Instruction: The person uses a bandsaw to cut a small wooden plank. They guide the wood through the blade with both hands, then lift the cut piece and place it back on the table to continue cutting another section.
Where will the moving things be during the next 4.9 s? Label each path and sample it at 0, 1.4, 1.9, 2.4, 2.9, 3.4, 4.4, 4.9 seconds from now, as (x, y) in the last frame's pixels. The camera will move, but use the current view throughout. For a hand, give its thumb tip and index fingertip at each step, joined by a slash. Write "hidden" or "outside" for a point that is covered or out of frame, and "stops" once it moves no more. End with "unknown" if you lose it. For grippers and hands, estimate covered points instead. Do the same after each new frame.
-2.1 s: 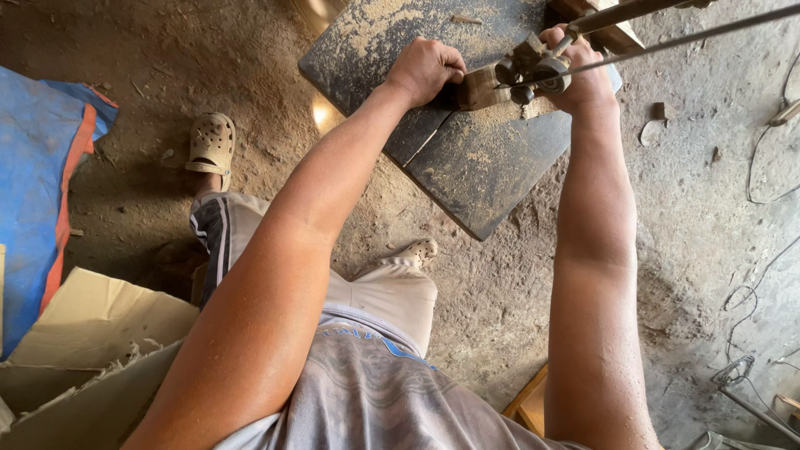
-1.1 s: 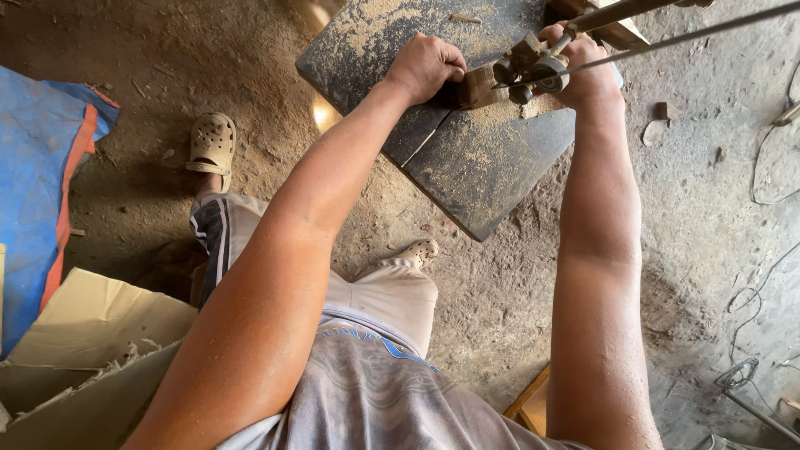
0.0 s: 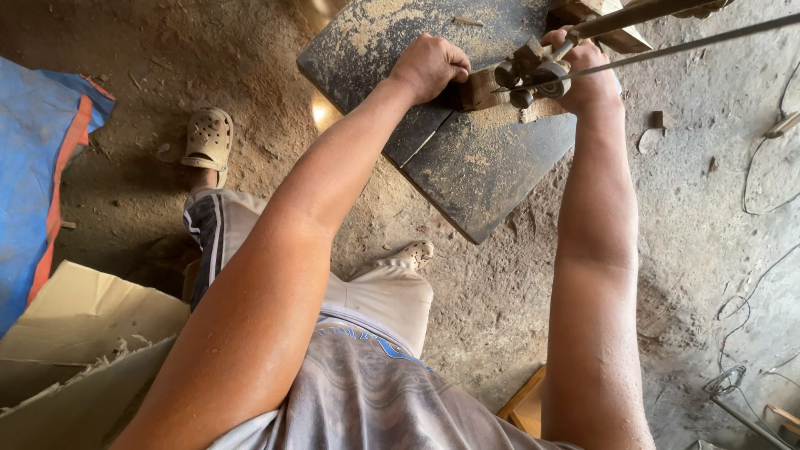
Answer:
curved wooden plank: (499, 90) (498, 89) (498, 88) (498, 88) (496, 89) (495, 89) (536, 280) (564, 291)
left hand: (468, 72)/(468, 75) (468, 69)/(468, 73) (468, 67)/(468, 72) (467, 68)/(469, 73) (467, 69)/(468, 72) (469, 64)/(470, 70) (557, 324)/(539, 286) (564, 355)/(568, 285)
right hand: (544, 78)/(544, 46) (548, 81)/(545, 42) (550, 84)/(543, 43) (552, 81)/(545, 42) (556, 84)/(545, 43) (567, 78)/(547, 46) (507, 318)/(553, 312) (591, 330)/(603, 298)

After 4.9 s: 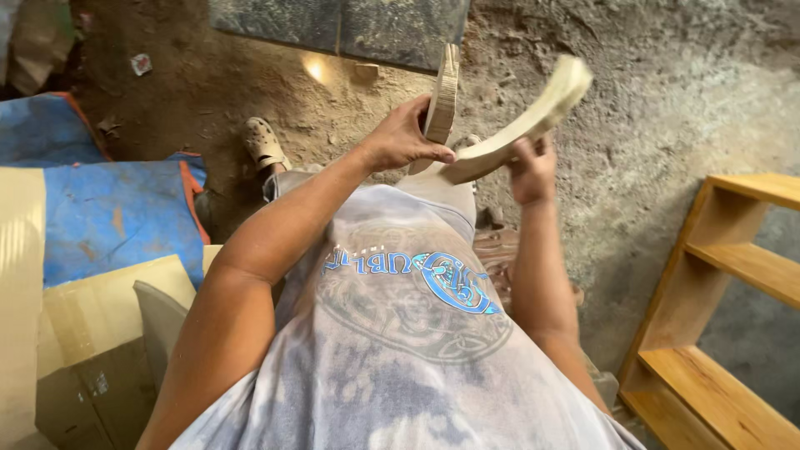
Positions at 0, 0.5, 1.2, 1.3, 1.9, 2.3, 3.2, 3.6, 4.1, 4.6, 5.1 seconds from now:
curved wooden plank: (441, 105) (437, 108) (408, 119) (425, 147) (411, 72) (403, 48) (397, 40) stops
thin curved wood offcut: (528, 127) (552, 135) (456, 262) stops
left hand: (458, 162)/(453, 102) (441, 124)/(444, 108) (423, 150)/(418, 111) (432, 169)/(420, 127) (418, 101)/(415, 119) (412, 77)/(408, 110) (410, 67)/(414, 96) (412, 64)/(414, 93) stops
right hand: (512, 145)/(526, 114) (408, 163)/(423, 134) (404, 170)/(419, 147) (402, 172)/(403, 156) (415, 126)/(424, 116) (411, 101)/(420, 92) (407, 90)/(418, 90) (410, 89)/(422, 91) (408, 84)/(419, 89) stops

